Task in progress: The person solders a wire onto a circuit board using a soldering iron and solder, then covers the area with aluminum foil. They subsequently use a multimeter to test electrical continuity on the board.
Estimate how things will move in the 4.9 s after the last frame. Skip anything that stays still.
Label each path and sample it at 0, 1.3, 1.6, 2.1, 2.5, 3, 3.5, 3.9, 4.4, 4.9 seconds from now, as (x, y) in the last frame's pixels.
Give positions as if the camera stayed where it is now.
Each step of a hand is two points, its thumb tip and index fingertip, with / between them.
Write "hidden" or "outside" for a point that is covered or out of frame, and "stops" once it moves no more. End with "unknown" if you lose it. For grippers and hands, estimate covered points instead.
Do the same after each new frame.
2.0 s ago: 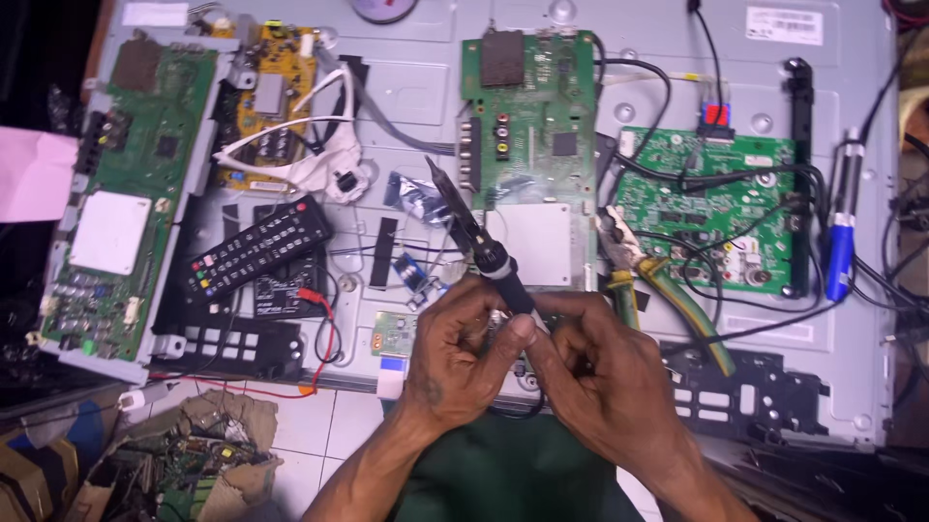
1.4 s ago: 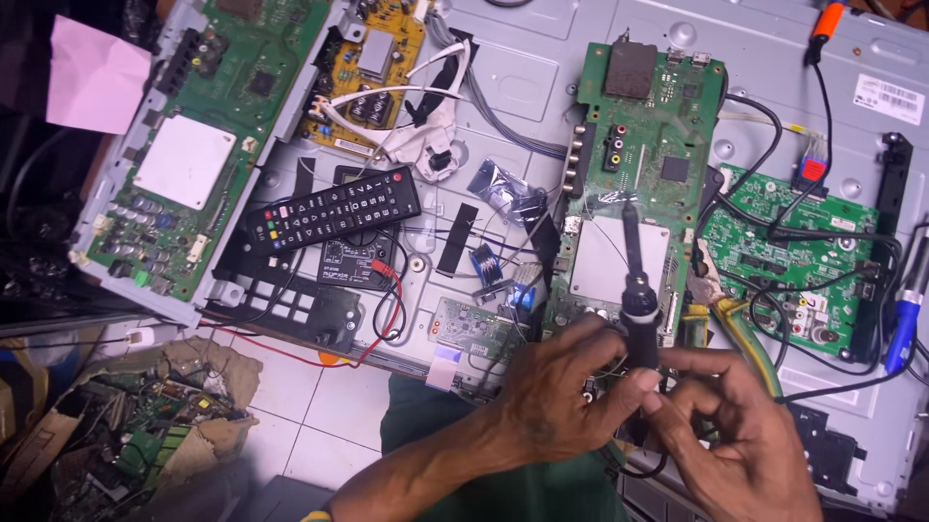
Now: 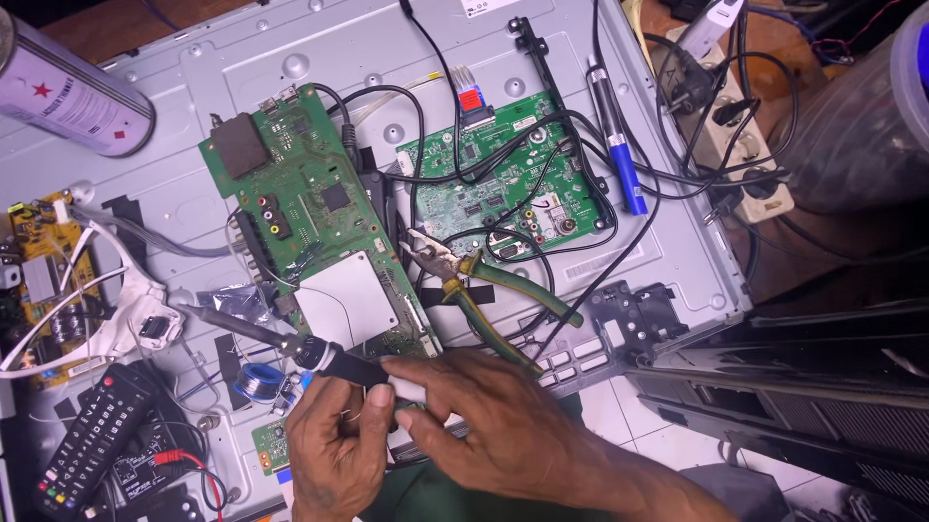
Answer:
black and white soldering iron: (316, 355) (485, 301) (510, 344) (521, 377) (516, 378) (516, 380) (517, 381) stops
thin grey wire: (350, 413) (365, 403) (374, 410) (377, 414) stops
left hand: (378, 389)/(360, 427) (391, 402)/(387, 386) (397, 412)/(385, 395) (400, 419)/(388, 392) (400, 422)/(387, 393) (400, 420)/(391, 393) stops
right hand: (407, 414)/(387, 364) (530, 322)/(517, 280) (542, 353)/(546, 322) (546, 382)/(552, 356) (540, 383)/(547, 357) (541, 387)/(551, 361) (542, 392)/(554, 359) (540, 397)/(554, 366) stops

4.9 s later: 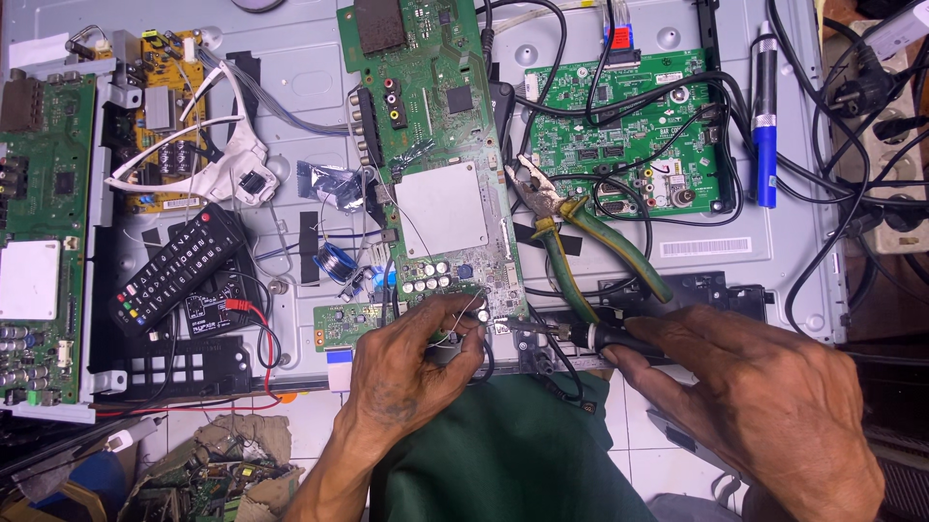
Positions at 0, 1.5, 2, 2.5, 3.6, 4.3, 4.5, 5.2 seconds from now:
black and white soldering iron: (592, 335) (595, 337) (593, 335) (593, 334) (611, 324) (601, 245) (548, 202) (540, 144)
small blue circuit module: (357, 283) (357, 283) (357, 283) (357, 283) (357, 283) hidden hidden (484, 225)
thin grey wire: (456, 319) (453, 318) (451, 318) (431, 308) (427, 321) (192, 217) (46, 115) (143, 60)
left hand: (475, 333)/(475, 304) (473, 333)/(468, 306) (468, 332)/(468, 303) (448, 313)/(442, 291) (440, 325)/(434, 321) (193, 229)/(210, 232) (68, 152)/(99, 135) (86, 36)/(115, 13)
right hand: (622, 355)/(644, 328) (619, 351)/(641, 327) (617, 350)/(639, 325) (618, 348)/(640, 324) (637, 342)/(662, 315) (636, 275)/(626, 279) (528, 302)/(543, 265) (480, 266)/(516, 225)

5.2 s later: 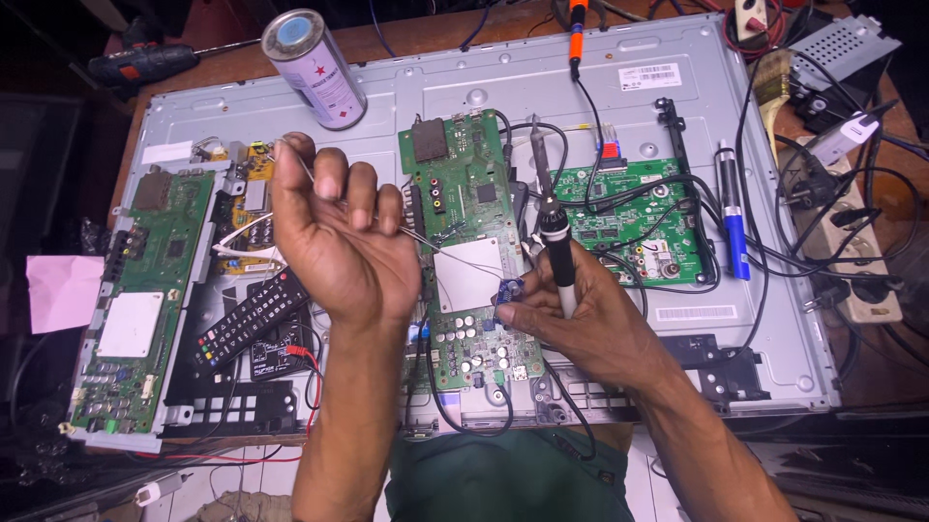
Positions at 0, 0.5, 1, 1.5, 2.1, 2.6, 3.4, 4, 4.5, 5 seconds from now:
black and white soldering iron: (553, 226) (578, 212) (569, 218) (565, 220) (555, 224) (551, 218) (529, 212) (555, 234) (523, 258) (526, 258)
small blue circuit module: (508, 291) (525, 281) (519, 288) (515, 284) (513, 292) (517, 291) (504, 272) stops
thin grey wire: (309, 171) (376, 209) (484, 253) (481, 246) (473, 234) (370, 175) (427, 231) (456, 299) (482, 300) (489, 313)
left hand: (283, 159)/(302, 147) (398, 194)/(356, 165) (507, 266)/(507, 270) (496, 252)/(500, 254) (491, 241)/(493, 234) (380, 180)/(388, 162) (404, 247)/(410, 231) (459, 303)/(463, 298) (471, 306)/(476, 285) (485, 318)/(493, 312)
right hand: (507, 317)/(536, 286) (520, 304)/(549, 259) (519, 310)/(548, 266) (520, 310)/(549, 269) (523, 312)/(547, 275) (521, 308)/(547, 266) (501, 288)/(528, 249) (530, 295)/(551, 274) (512, 321)/(525, 300) (499, 327)/(519, 304)

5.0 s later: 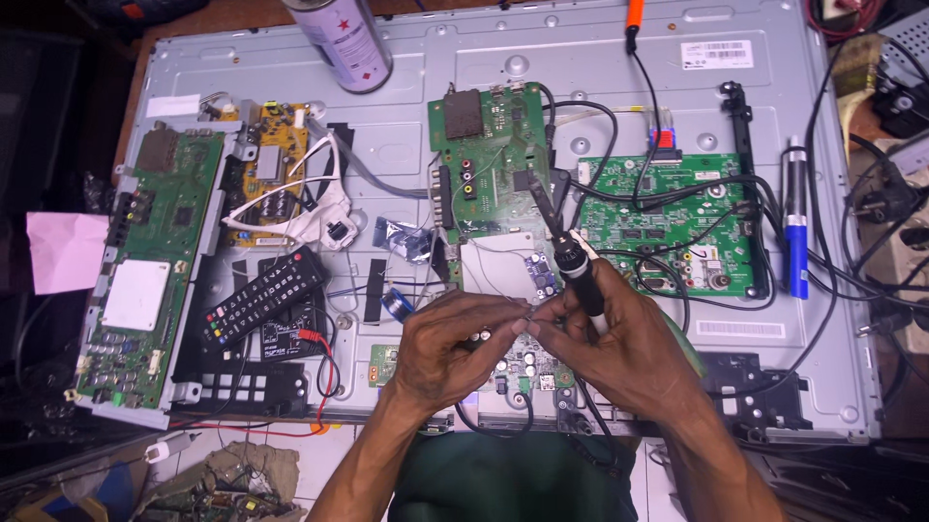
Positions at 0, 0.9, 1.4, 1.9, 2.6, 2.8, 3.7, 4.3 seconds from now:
black and white soldering iron: (572, 261) (567, 264) (592, 266) (580, 274) (558, 267) (562, 260) (585, 282) (579, 289)
thin grey wire: (525, 319) (471, 289) (541, 333) (523, 325) (517, 315) (519, 322) (475, 260) (478, 267)
left hand: (520, 325)/(531, 320) (449, 308)/(458, 281) (511, 375)/(529, 341) (494, 359)/(503, 316) (510, 343)/(510, 292) (518, 344)/(518, 301) (477, 283)/(472, 239) (483, 285)/(476, 245)
right hand: (535, 335)/(559, 311) (547, 341)/(574, 326) (568, 343)/(591, 325) (555, 352)/(574, 327) (533, 341)/(546, 325) (535, 334)/(547, 315) (601, 308)/(605, 273) (594, 303)/(591, 277)

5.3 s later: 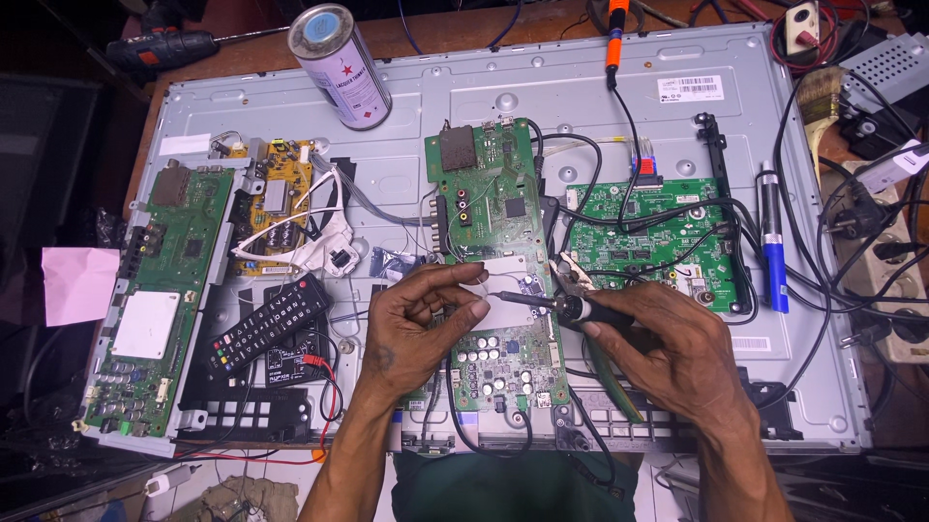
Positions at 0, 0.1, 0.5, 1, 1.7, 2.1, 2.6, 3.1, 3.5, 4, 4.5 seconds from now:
black and white soldering iron: (572, 307) (573, 307) (570, 307) (571, 306) (595, 321) (675, 367) (645, 404) (645, 406) (639, 404) (629, 399) (625, 400)
thin grey wire: (476, 290) (475, 290) (477, 290) (477, 290) (503, 310) (499, 335) (548, 361) (549, 378) (540, 384) stops
left hand: (484, 311)/(477, 268) (484, 311)/(475, 269) (486, 309)/(477, 269) (484, 309)/(477, 269) (503, 338)/(509, 297) (479, 354)/(500, 339) (535, 375)/(546, 366) (542, 380)/(550, 374) (540, 385)/(532, 383) stops
right hand: (590, 322)/(585, 295) (592, 322)/(587, 296) (590, 324)/(584, 297) (589, 322)/(586, 295) (612, 346)/(626, 313) (694, 399)/(714, 366) (671, 424)/(677, 396) (673, 426)/(680, 396) (665, 422)/(672, 393) (658, 416)/(666, 391) (650, 417)/(660, 397)

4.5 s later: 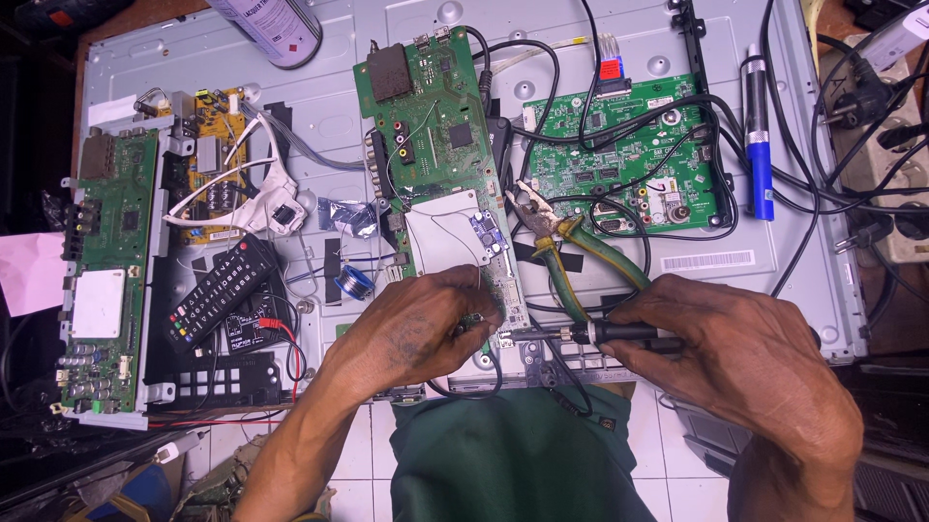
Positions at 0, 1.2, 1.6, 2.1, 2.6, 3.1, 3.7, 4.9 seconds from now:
black and white soldering iron: (588, 332) (589, 335) (589, 335) (589, 337) (630, 297) (596, 220) (605, 348) (589, 342)
right hand: (613, 347)/(626, 325) (616, 356)/(628, 325) (617, 355)/(630, 326) (617, 357)/(629, 326) (658, 325)/(676, 299) (624, 251)/(635, 218) (636, 368)/(640, 333) (624, 361)/(629, 329)

